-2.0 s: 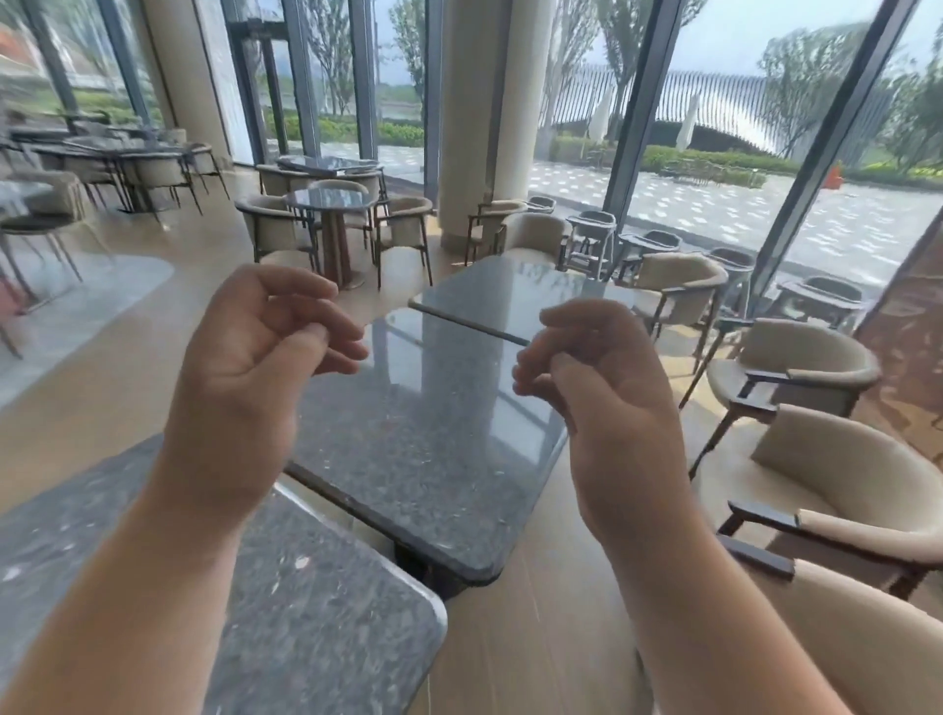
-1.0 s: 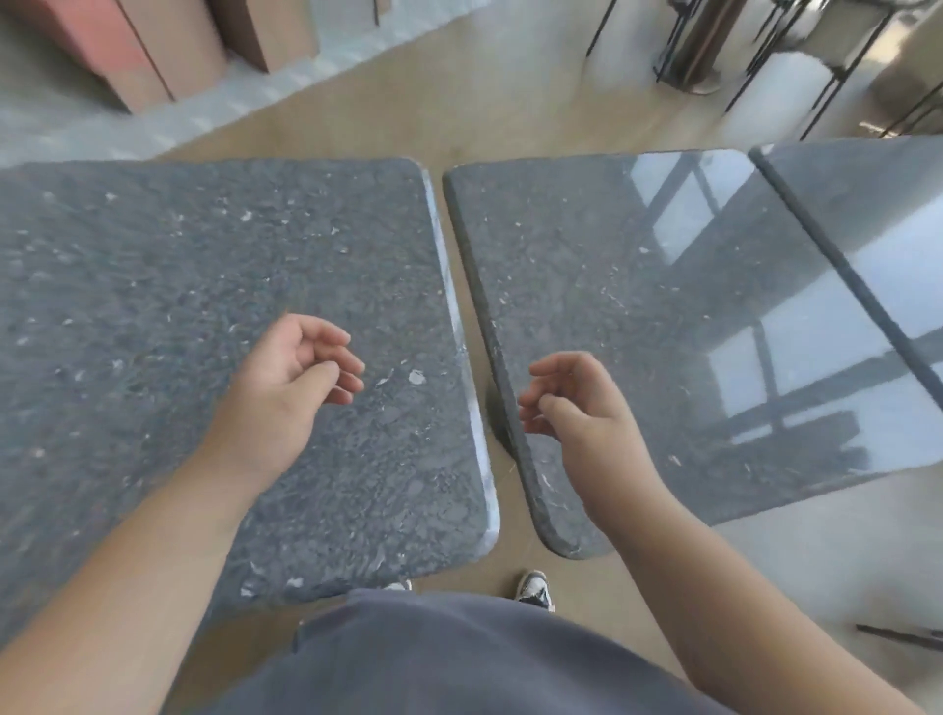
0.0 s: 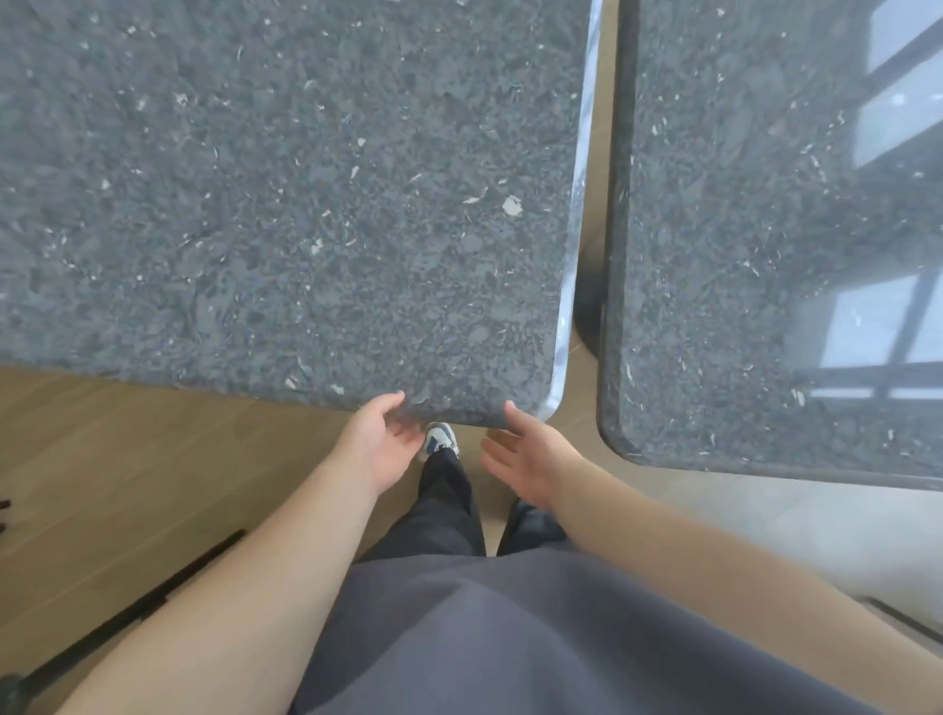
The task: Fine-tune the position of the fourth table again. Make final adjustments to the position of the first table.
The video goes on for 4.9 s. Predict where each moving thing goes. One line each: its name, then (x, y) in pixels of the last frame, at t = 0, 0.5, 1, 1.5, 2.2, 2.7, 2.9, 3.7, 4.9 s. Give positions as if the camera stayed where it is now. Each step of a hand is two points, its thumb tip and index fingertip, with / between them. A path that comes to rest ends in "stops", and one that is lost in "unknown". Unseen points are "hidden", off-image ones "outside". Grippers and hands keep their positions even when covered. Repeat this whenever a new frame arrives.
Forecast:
dark gray speckled square table: (280, 162) (292, 149) (283, 150) (295, 137) (294, 131) (320, 102) stops
left hand: (409, 398)/(414, 401) (390, 369)/(407, 374) (388, 363)/(406, 374) (419, 353)/(437, 367) (432, 346)/(454, 364) (430, 383)/(433, 372) (390, 408)/(404, 395) outside outside
right hand: (499, 404)/(496, 414) (501, 388)/(496, 392) (501, 388)/(501, 393) (531, 374)/(525, 382) (546, 371)/(534, 379) (605, 370)/(581, 363) (617, 369)/(585, 353) outside outside

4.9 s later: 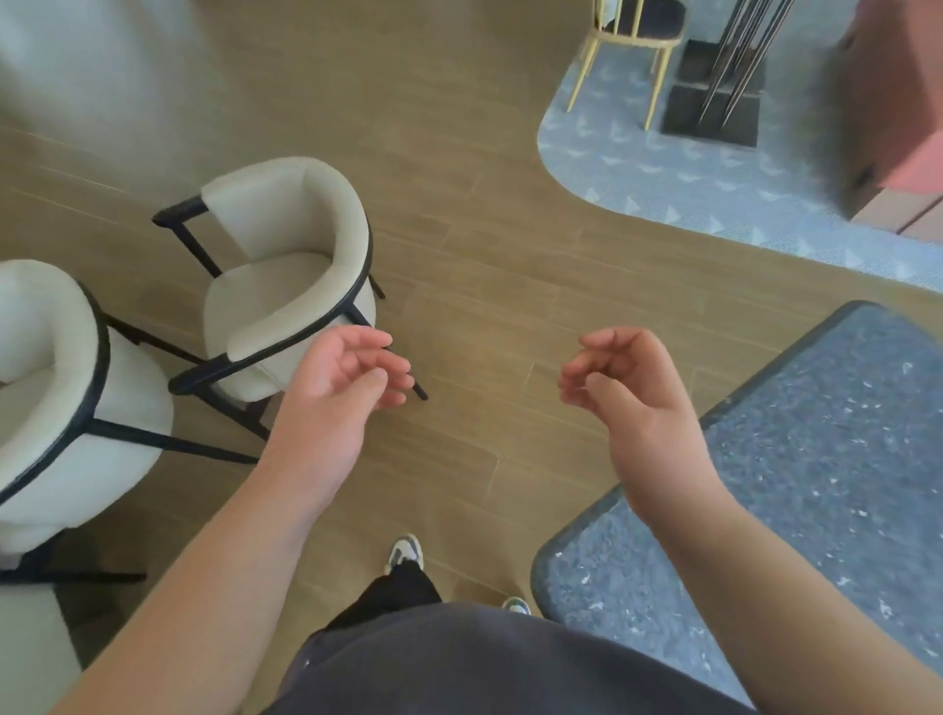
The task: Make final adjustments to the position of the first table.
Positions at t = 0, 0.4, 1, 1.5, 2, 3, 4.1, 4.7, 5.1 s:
left hand: (372, 377)/(388, 345) (348, 185)/(365, 165) (540, 71)/(558, 56) outside outside outside outside outside outside
right hand: (599, 388)/(584, 348) (496, 223)/(495, 194) (664, 135)/(676, 106) (904, 48)/(922, 18) outside outside outside outside outside

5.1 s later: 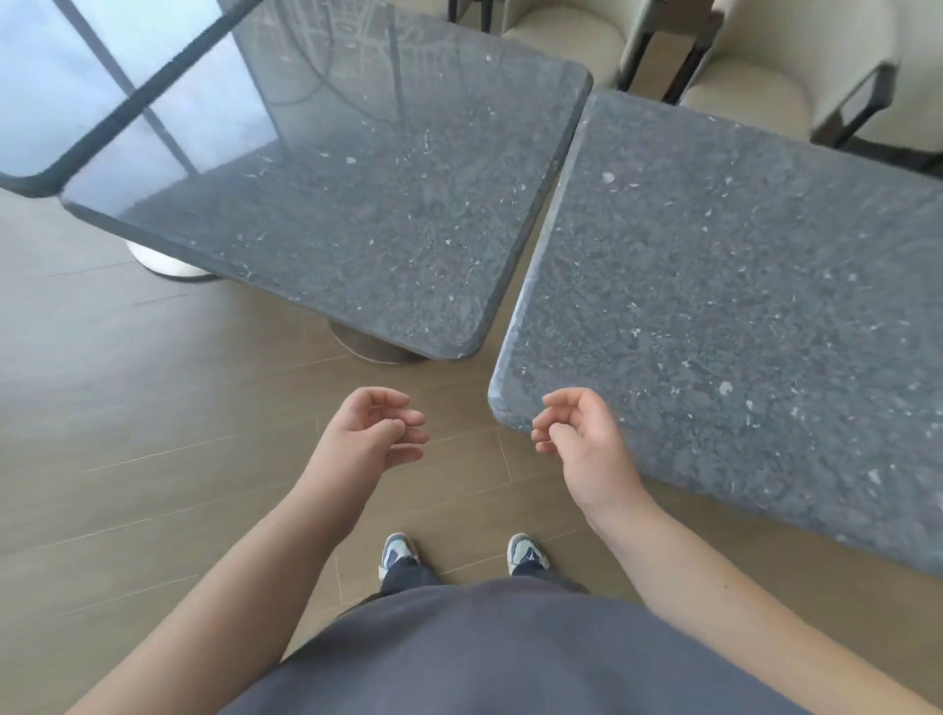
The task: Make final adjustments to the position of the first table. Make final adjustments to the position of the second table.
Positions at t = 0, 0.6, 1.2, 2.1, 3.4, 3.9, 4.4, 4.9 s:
dark gray speckled square table: (744, 302) (744, 302) (723, 326) (712, 319) (740, 307) stops
left hand: (389, 431)/(404, 405) (508, 397)/(506, 404) (531, 388)/(526, 396) (514, 373)/(509, 388) (467, 384)/(479, 384) (447, 384)/(459, 374) (802, 465)/(841, 474) outside
right hand: (562, 434)/(545, 407) (570, 451)/(567, 437) (593, 416)/(571, 417) (577, 409)/(555, 423) (561, 401)/(556, 414) (620, 442)/(612, 426) outside unknown

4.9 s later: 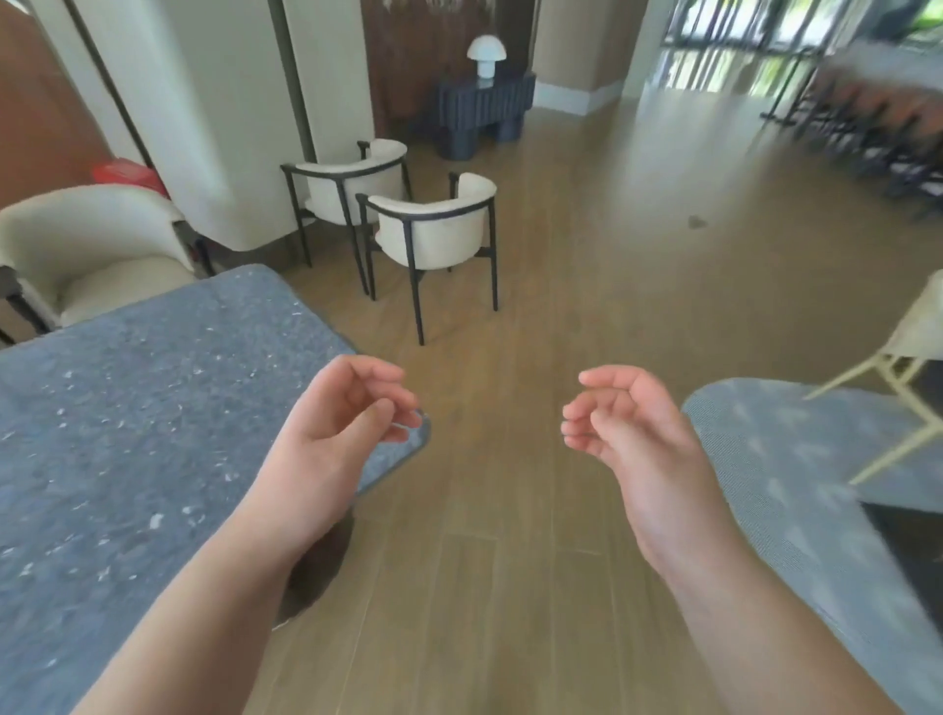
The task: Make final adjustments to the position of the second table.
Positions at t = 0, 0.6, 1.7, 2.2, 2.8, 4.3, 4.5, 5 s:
left hand: (382, 404)/(398, 386) (510, 212)/(517, 188) (467, 145)/(466, 129) (332, 129)/(329, 112) (272, 104)/(267, 96) (25, 170)/(7, 169) outside outside
right hand: (594, 411)/(579, 383) (604, 223)/(602, 187) (510, 132)/(501, 118) (374, 111)/(362, 100) (309, 95)/(298, 84) outside outside outside

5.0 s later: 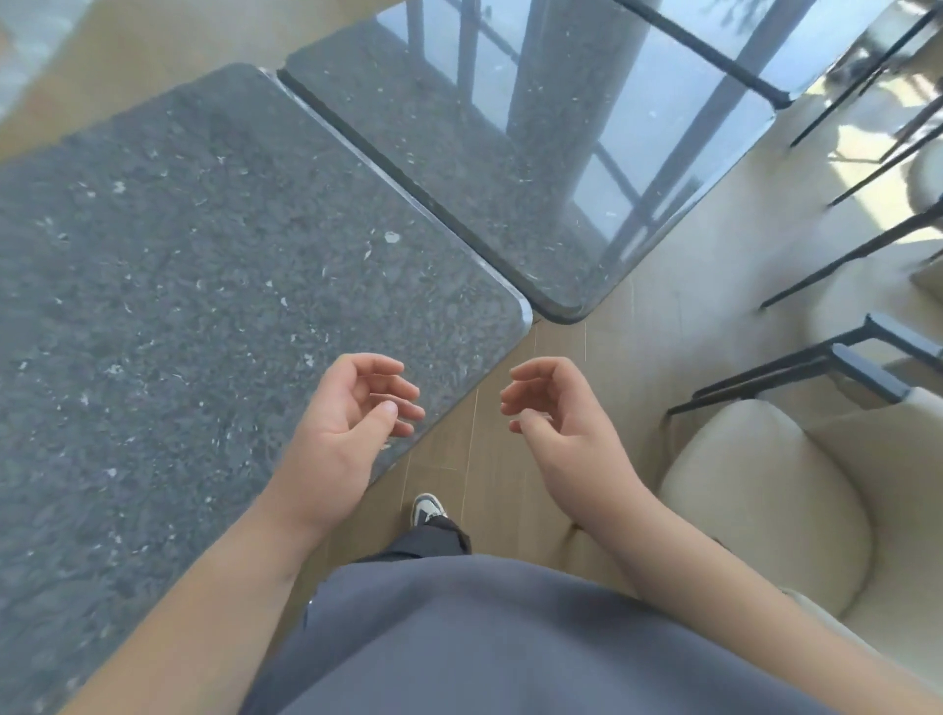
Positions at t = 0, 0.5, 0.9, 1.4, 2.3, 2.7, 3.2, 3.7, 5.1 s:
dark gray speckled square table: (206, 324) (206, 324) (206, 324) (206, 324) (219, 343) (210, 346) (203, 337) (213, 339) (209, 345)
left hand: (387, 406)/(401, 376) (361, 308)/(367, 285) (417, 323)/(420, 293) (493, 358)/(491, 347) (417, 380)/(432, 381) (415, 381)/(437, 379) (416, 380)/(433, 389) (423, 394)/(436, 395) (331, 458)/(354, 449)
right hand: (532, 416)/(514, 384) (483, 299)/(458, 274) (518, 270)/(493, 253) (539, 320)/(529, 316) (495, 309)/(491, 328) (494, 311)/(495, 330) (495, 310)/(493, 330) (495, 304)/(495, 328) (471, 333)/(458, 350)

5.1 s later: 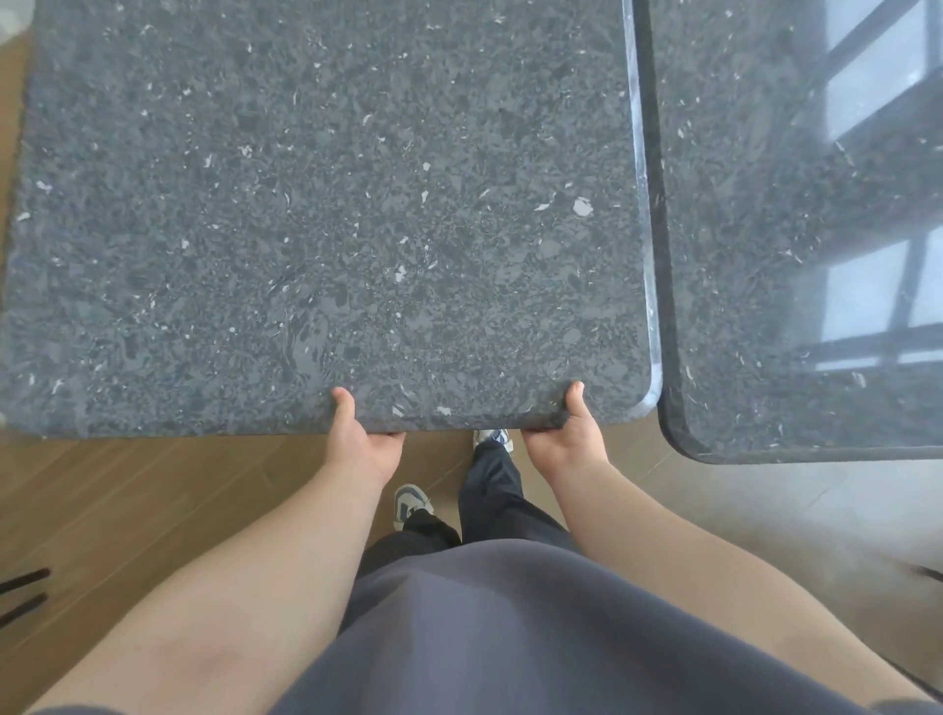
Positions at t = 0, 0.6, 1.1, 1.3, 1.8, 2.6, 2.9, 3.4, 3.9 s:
dark gray speckled square table: (346, 184) (344, 224) (346, 216) (353, 217) (354, 236) (343, 192) (339, 202) (352, 243) (355, 240)
left hand: (345, 381)/(374, 385) (353, 375)/(378, 386) (351, 376)/(376, 385) (353, 382)/(376, 390) (355, 411)/(373, 413) (353, 427)/(372, 431) (355, 430)/(369, 435) (359, 423)/(377, 431) (360, 423)/(375, 428)
right hand: (567, 378)/(542, 378) (563, 380)/(544, 382) (558, 389)/(540, 389) (561, 393)/(543, 392) (566, 420)/(548, 414) (566, 421)/(541, 424) stops

